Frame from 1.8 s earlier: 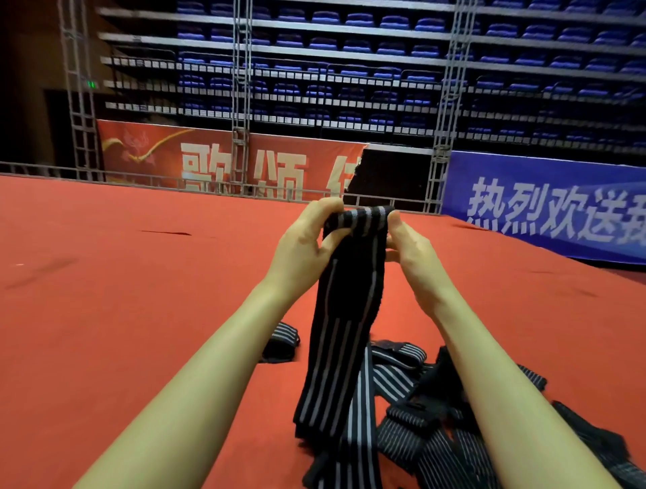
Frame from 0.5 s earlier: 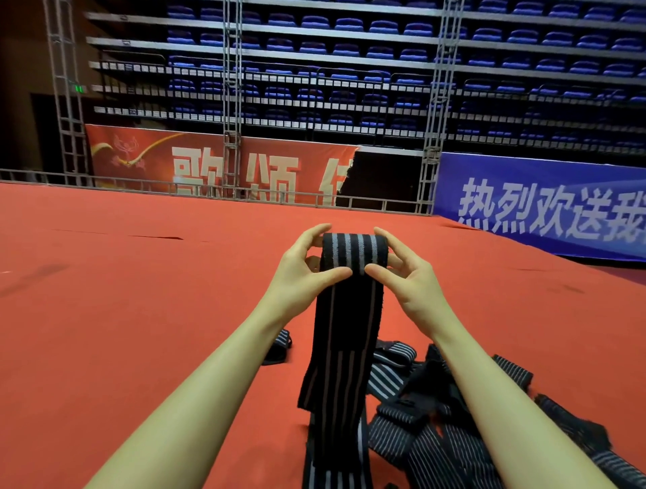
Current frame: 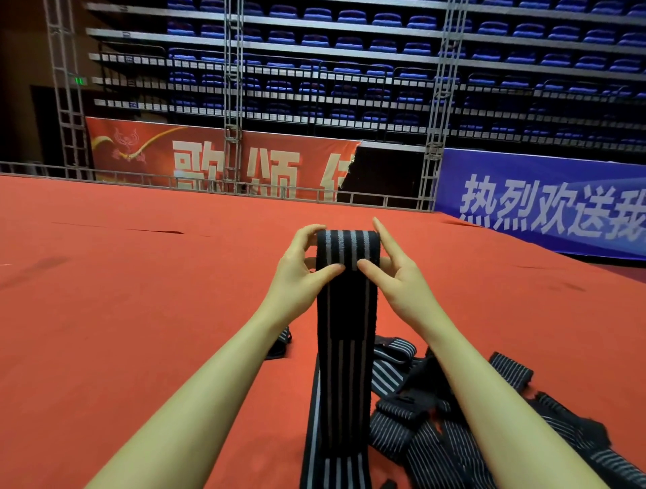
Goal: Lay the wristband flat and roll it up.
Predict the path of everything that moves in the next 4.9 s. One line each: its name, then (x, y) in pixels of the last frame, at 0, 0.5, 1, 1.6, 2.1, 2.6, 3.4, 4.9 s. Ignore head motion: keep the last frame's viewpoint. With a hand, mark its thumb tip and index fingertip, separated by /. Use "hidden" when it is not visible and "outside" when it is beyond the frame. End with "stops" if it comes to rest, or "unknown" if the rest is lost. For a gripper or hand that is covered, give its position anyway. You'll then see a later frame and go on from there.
black wristband with grey stripes: (346, 323) (344, 336) (342, 333) (345, 336) (346, 351) (340, 344) (342, 361) (289, 374)
left hand: (343, 264)/(330, 225) (341, 275)/(341, 254) (343, 270)/(337, 248) (344, 299)/(334, 258) (335, 314)/(342, 293) (342, 323)/(332, 280) (339, 346)/(340, 315) (291, 403)/(282, 364)
right hand: (359, 262)/(370, 217) (369, 256)/(351, 265) (365, 292)/(363, 256) (363, 308)/(368, 263) (368, 294)/(356, 289) (365, 317)/(359, 291) (362, 333)/(354, 328) (310, 365)/(314, 360)

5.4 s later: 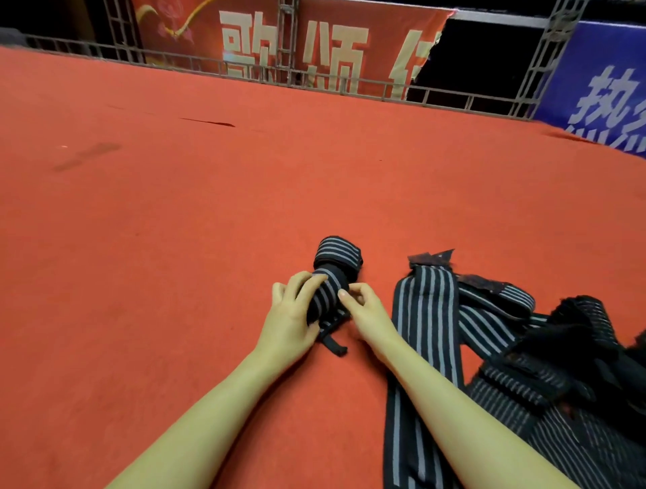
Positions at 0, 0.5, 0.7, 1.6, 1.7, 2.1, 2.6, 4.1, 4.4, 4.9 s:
black wristband with grey stripes: (329, 292) (338, 299) (339, 300) (320, 281) stops
black wristband with grey stripes: (434, 343) (434, 343) (434, 343) (434, 343) (434, 343) (406, 353) (410, 352) (422, 357) (420, 374) (417, 411)
black wristband with grey stripes: (401, 318) (401, 318) (401, 318) (401, 318) (401, 318) (381, 339) (403, 343) (426, 457) stops
left hand: (309, 322)/(324, 277) (328, 322)/(334, 296) (328, 319)/(326, 294) (317, 303)/(317, 288) (322, 308)/(321, 290) (383, 360)/(379, 342) (428, 416)/(413, 362) (425, 480)/(421, 461) (418, 466)/(416, 437) (414, 333)/(411, 313)
right hand: (339, 292)/(340, 290) (344, 319)/(348, 290) (339, 323)/(354, 299) (329, 303)/(334, 272) (337, 310)/(342, 278) (408, 370)/(418, 344) (450, 382)/(438, 364) (449, 475)/(444, 458) (458, 458)/(448, 449) (445, 322)/(445, 306)

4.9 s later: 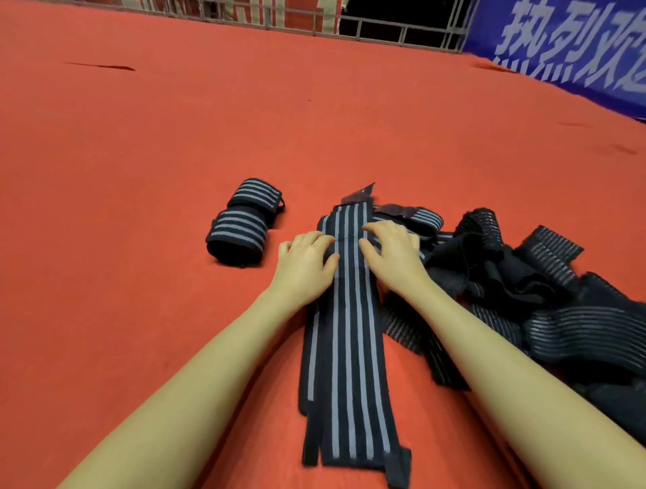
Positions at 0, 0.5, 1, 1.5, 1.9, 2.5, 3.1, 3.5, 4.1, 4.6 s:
black wristband with grey stripes: (355, 323) (353, 280) (356, 263) (354, 246) (356, 255) (354, 262) (353, 271) (350, 290) (369, 304) (362, 308)
black wristband with grey stripes: (314, 333) (314, 333) (314, 333) (327, 229) (326, 235) (316, 261) (320, 252) (315, 269) (322, 270) (316, 268)
left hand: (335, 250)/(333, 234) (344, 211)/(343, 214) (347, 211)/(357, 191) (330, 197)/(333, 186) (324, 192)/(328, 183) (319, 203)/(315, 180) (318, 278)/(314, 266) (322, 316)/(316, 288) (320, 373)/(314, 363) (288, 362)/(290, 351)
right hand: (362, 236)/(364, 223) (358, 202)/(367, 208) (357, 194)/(368, 175) (371, 180)/(367, 175) (372, 186)/(368, 182) (342, 206)/(344, 186) (342, 267)/(338, 263) (350, 320)/(356, 291) (393, 326)/(384, 317) (374, 318)/(368, 308)

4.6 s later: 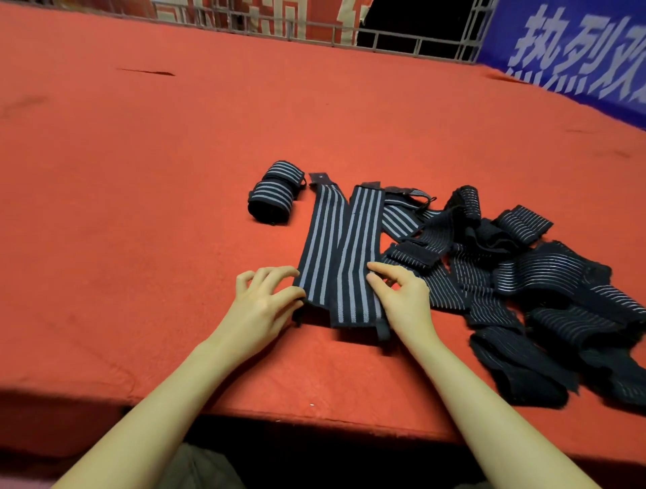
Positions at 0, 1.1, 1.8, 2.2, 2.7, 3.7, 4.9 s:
black wristband with grey stripes: (358, 257) (353, 291) (356, 249) (363, 247) stops
black wristband with grey stripes: (403, 212) (392, 221) (402, 197) (421, 173) (421, 170) (450, 135) (449, 133)
left hand: (299, 299)/(301, 294) (371, 257)/(369, 244) (378, 214)/(374, 200) (388, 190)/(380, 164) (439, 95)/(434, 84) (420, 18)/outside (475, 41)/outside
right hand: (369, 272)/(365, 264) (411, 220)/(408, 208) (436, 172)/(430, 186) (450, 127)/(447, 122) (455, 107)/(452, 96) (503, 17)/(495, 22) (498, 39)/(507, 18)

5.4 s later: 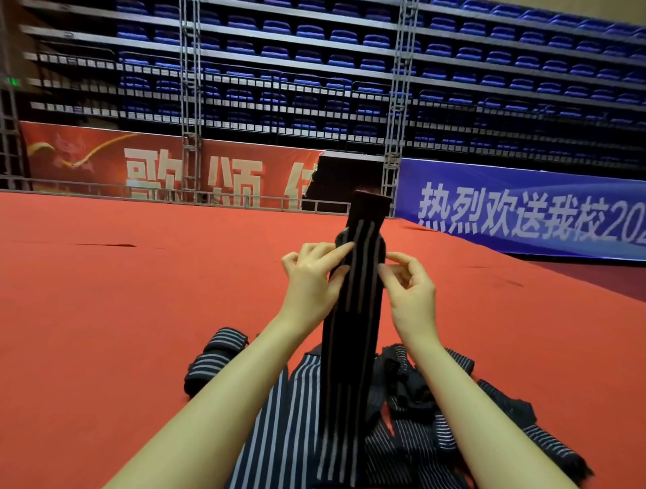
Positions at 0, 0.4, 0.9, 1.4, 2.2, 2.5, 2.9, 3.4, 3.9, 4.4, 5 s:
black wristband with grey stripes: (303, 429) (303, 429) (303, 429) (303, 429) (303, 429) (303, 429) (303, 429) (306, 454) (329, 452) (335, 463) (335, 463)
black wristband with grey stripes: (350, 343) (306, 350) (334, 344) (308, 366) (314, 417) (277, 468) (240, 473) (240, 485) (252, 482) (242, 477) outside
left hand: (343, 266)/(352, 243) (321, 252)/(328, 227) (321, 303)/(314, 300) (301, 309)/(292, 311) (303, 321)/(286, 312) (273, 342)/(257, 334) (249, 364)/(242, 355) (254, 380)/(250, 371) (268, 377)/(263, 368) (254, 386)/(249, 376) (252, 400)/(248, 388)
right hand: (377, 263)/(381, 255) (327, 353)/(339, 306) (342, 301)/(339, 295) (335, 321)/(338, 309) (322, 414)/(342, 410) (287, 448)/(310, 448) (289, 455)/(289, 461) (312, 473)/(319, 452) (313, 476)/(315, 472) outside (272, 460)/(273, 432)

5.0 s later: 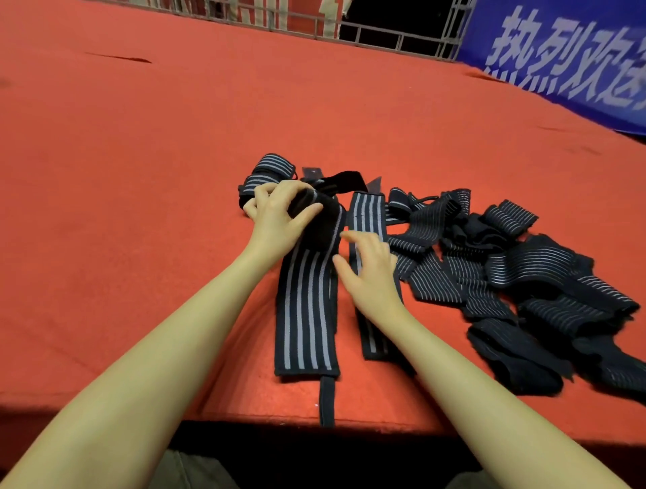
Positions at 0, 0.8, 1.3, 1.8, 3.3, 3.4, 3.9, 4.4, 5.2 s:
black wristband with grey stripes: (313, 174) (313, 174) (313, 174) (313, 174) (318, 235) (318, 232) (321, 231) (319, 248) (316, 251)
black wristband with grey stripes: (308, 282) (311, 236) (318, 243) (324, 238) (339, 171) (343, 165) (351, 166) (353, 187) (346, 191)
left hand: (319, 201)/(313, 191) (318, 172)/(317, 144) (320, 185)/(311, 186) (327, 186)/(320, 191) (334, 117)/(329, 129) (335, 105)/(327, 125) (341, 94)/(328, 132) (345, 126)/(329, 149) (342, 117)/(351, 123)
right hand: (337, 253)/(337, 233) (341, 152)/(341, 147) (346, 177)/(344, 181) (339, 166)/(336, 169) (362, 131)/(358, 127) (367, 122)/(362, 124) (374, 111)/(372, 105) (373, 133)/(378, 114) (367, 139)/(388, 122)

